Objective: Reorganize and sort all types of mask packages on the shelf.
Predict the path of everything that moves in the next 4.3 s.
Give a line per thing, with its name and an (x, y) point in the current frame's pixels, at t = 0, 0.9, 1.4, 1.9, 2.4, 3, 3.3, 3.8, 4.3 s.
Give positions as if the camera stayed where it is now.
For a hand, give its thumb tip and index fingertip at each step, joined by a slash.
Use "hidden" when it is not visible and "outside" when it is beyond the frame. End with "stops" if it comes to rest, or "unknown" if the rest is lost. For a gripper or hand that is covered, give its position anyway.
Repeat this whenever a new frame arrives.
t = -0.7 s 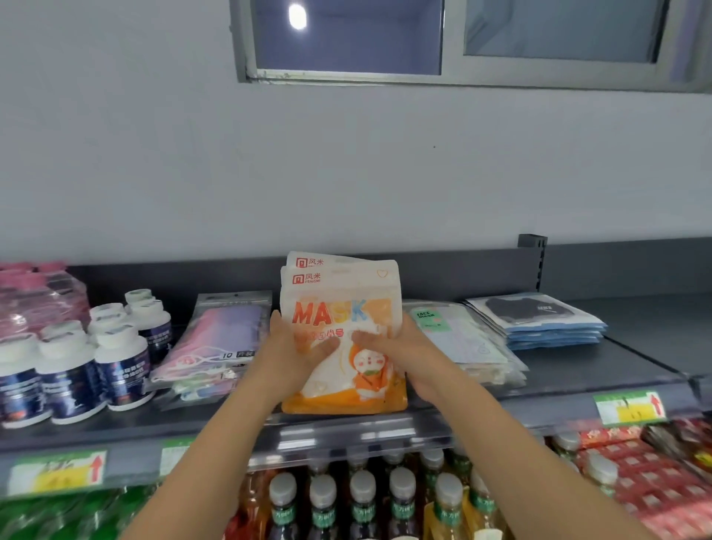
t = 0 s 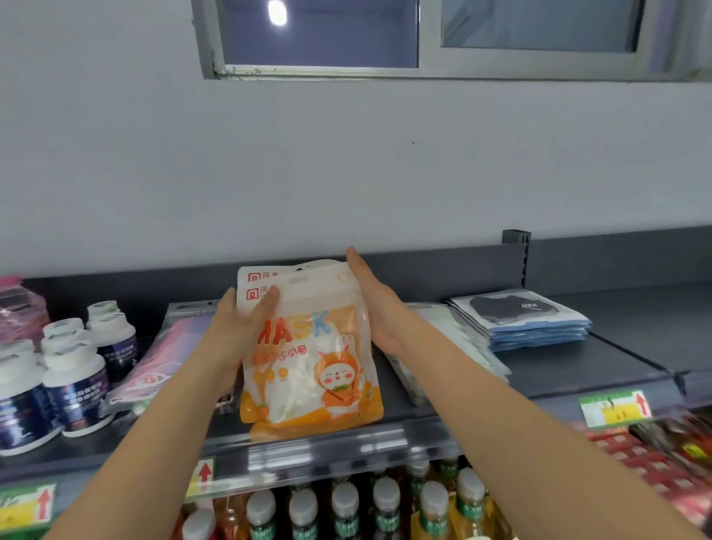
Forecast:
stack of clear mask packs with green label: (451, 340) (451, 340) (451, 340) (451, 340) (451, 340) (455, 343) (456, 343) (426, 350) (426, 350)
left hand: (279, 285)/(262, 290) (538, 285)/(489, 281) (518, 313)/(495, 325) (527, 299)/(481, 268) (441, 358)/(393, 344) (467, 368)/(409, 345) (458, 390)/(432, 375) (412, 387)/(398, 363) (156, 412)/(122, 358)
right hand: (339, 251)/(325, 275) (581, 298)/(591, 290) (561, 307)/(551, 313) (550, 286)/(541, 259) (496, 368)/(493, 318) (495, 357)/(484, 343) (484, 374)/(476, 331) (419, 362)/(424, 309) (126, 410)/(171, 331)

